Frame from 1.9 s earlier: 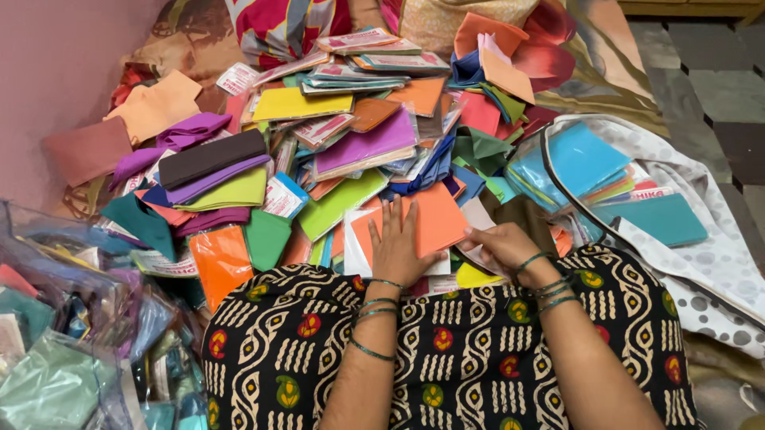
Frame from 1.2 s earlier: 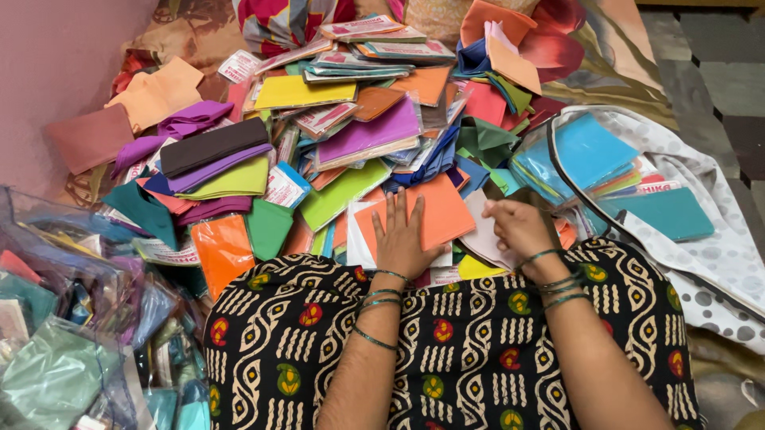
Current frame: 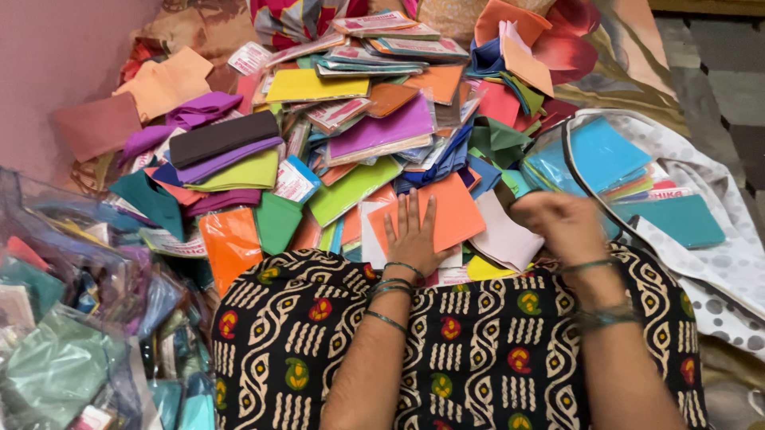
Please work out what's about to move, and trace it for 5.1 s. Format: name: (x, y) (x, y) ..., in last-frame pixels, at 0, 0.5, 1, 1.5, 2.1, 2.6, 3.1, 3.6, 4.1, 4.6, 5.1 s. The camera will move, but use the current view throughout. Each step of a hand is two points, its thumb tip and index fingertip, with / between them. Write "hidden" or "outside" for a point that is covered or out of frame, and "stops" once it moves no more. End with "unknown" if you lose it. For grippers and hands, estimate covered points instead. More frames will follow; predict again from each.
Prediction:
salmon-orange folded fabric strip: (433, 217) (438, 215) (436, 227) (419, 215) (421, 217) (436, 207) (439, 204) (447, 208) (456, 206) (451, 208) (460, 206)
left hand: (460, 251)/(430, 195) (474, 244)/(449, 197) (419, 216)/(422, 221) (351, 204)/(358, 191) (344, 223)/(318, 219) (391, 210)/(380, 195) (393, 209)/(405, 210) (384, 209)/(405, 205) (418, 210)/(425, 236) (399, 209)/(407, 231) (418, 213)/(419, 239)
right hand: (525, 202)/(516, 205) (742, 370)/(750, 367) (621, 258)/(646, 226) (491, 214)/(499, 206) (508, 198)/(518, 172) (425, 239)/(424, 213) (439, 227)/(441, 222) (466, 212)/(459, 217) (487, 202)/(479, 211) (474, 216)/(472, 224) (442, 239)/(448, 238)

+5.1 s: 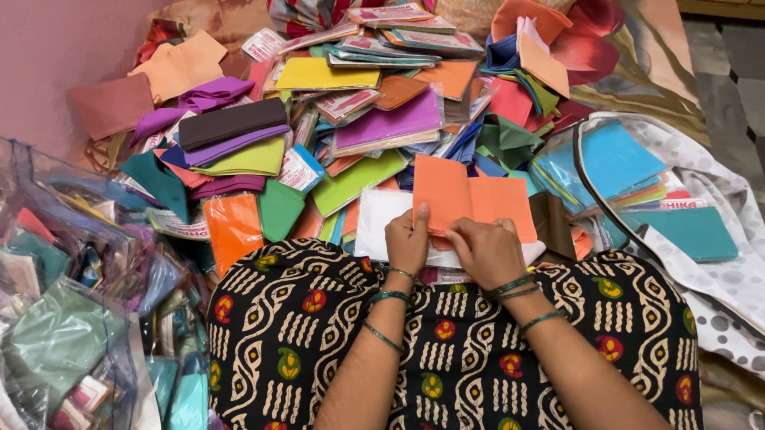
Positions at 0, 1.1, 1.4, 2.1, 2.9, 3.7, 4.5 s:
salmon-orange folded fabric strip: (469, 201) (465, 200) (465, 205) (441, 207) (426, 209) (432, 214) (429, 221)
left hand: (425, 205)/(425, 232) (420, 206)/(424, 222) (411, 204)/(415, 222) (358, 193)/(330, 176) (450, 267)/(434, 212) (477, 261)/(448, 222) (394, 164)/(391, 166)
right hand: (448, 233)/(454, 233) (461, 229)/(481, 250) (634, 174)/(626, 213) outside (488, 219)/(482, 211) (476, 232)/(502, 198) (465, 236)/(477, 204)

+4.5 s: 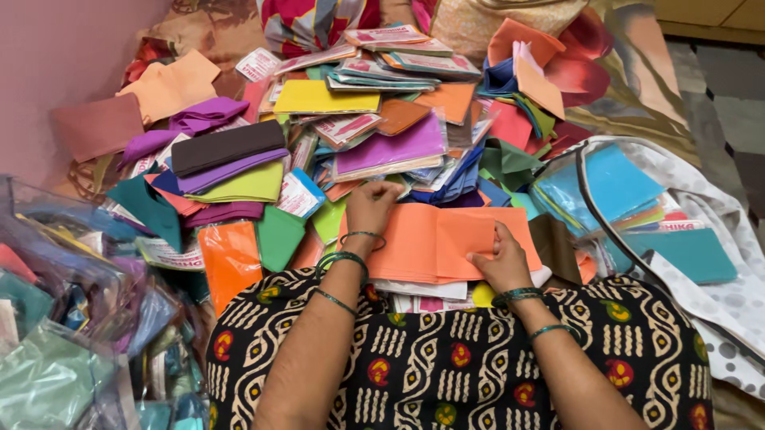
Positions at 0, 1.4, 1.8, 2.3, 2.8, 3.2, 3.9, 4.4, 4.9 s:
left hand: (400, 186)/(397, 187) (373, 218)/(369, 204) (371, 196)/(367, 197) (379, 181)/(384, 191) (390, 182)/(391, 191) (377, 175)/(379, 183) (445, 238)/(430, 230) (416, 232)/(405, 244) (413, 231)/(416, 244)
right hand: (470, 257)/(482, 225) (470, 256)/(474, 245) (469, 257)/(473, 244) (469, 255)/(471, 247) (465, 256)/(474, 250) (465, 248)/(467, 240) (469, 253)/(448, 240) (460, 254)/(448, 231) (453, 261)/(454, 229)

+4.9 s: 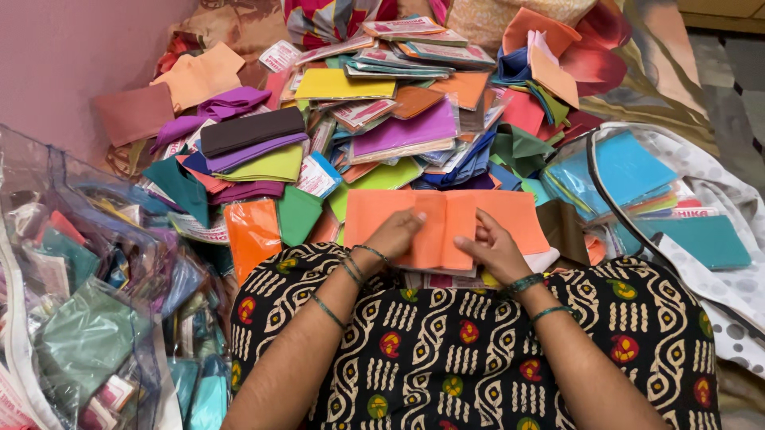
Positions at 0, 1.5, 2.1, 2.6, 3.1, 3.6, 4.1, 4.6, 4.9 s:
salmon-orange folded fabric strip: (442, 229) (443, 224) (448, 225) (440, 221) (385, 219) (378, 216) (372, 221) (424, 200) (425, 200)
left hand: (423, 213)/(425, 227) (420, 223)/(419, 216) (431, 227)/(431, 226) (389, 214)/(390, 201) (275, 173)/(279, 170) (242, 172)/(241, 170) (207, 177)/(213, 175) (202, 182)/(213, 178) (209, 178)/(222, 176)
right hand: (461, 241)/(463, 211) (488, 234)/(485, 209) (487, 218)/(482, 201) (461, 240)/(460, 219) (442, 262)/(445, 216) (465, 240)/(493, 207) (518, 232)/(545, 214) (626, 205)/(632, 199) (623, 205)/(627, 203)

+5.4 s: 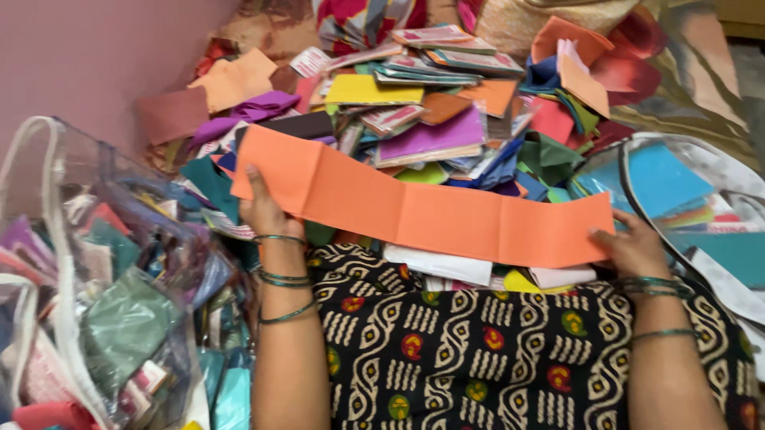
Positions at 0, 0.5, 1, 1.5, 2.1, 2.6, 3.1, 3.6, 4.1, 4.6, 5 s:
salmon-orange folded fabric strip: (418, 214) (386, 210) (476, 220) (492, 224) (486, 226) (485, 241) (488, 244) (487, 242) (484, 241) stops
left hand: (251, 167)/(257, 156) (211, 173)/(222, 169) (419, 160)/(402, 188) (480, 199)/(492, 200) (471, 235)/(466, 192) (469, 249)/(482, 219) (476, 244)/(492, 221) (476, 246)/(493, 223) (481, 289)/(502, 222) (466, 235)/(458, 188) (427, 200)/(431, 194)
right hand: (592, 233)/(602, 213) (580, 234)/(576, 215) (579, 228)/(577, 211) (588, 224)/(582, 211) (564, 232)/(570, 210) (499, 231)/(504, 205) (505, 208)/(507, 207) (515, 203)/(516, 204) (536, 196)/(528, 192) (539, 207)/(539, 202) (482, 251)/(482, 233)

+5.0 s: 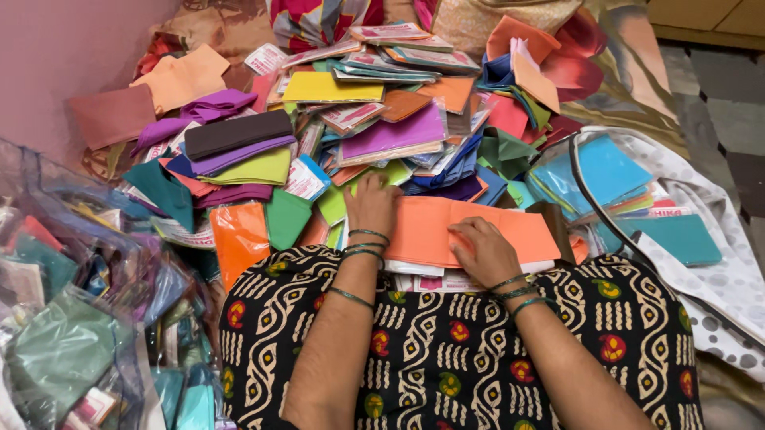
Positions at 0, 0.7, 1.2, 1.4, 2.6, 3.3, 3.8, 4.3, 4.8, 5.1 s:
salmon-orange folded fabric strip: (452, 233) (452, 232) (454, 233) (457, 231) (455, 227) (455, 227) (454, 226) (454, 222) (416, 215) (415, 217)
left hand: (397, 197)/(401, 191) (345, 208)/(337, 208) (359, 210)/(350, 202) (368, 218)/(348, 200) (371, 204)/(365, 201) (373, 203)/(366, 198) (376, 204)/(369, 199) (367, 199)/(358, 192) (325, 180)/(316, 177) (350, 164)/(342, 162)
right hand: (453, 245)/(452, 228) (457, 249)/(456, 233) (455, 258)/(453, 229) (455, 257)/(453, 228) (415, 263)/(420, 252) (417, 258)/(421, 250) (415, 259)/(417, 251) (420, 255)/(422, 251) (498, 232)/(515, 213) (500, 226)/(510, 207)

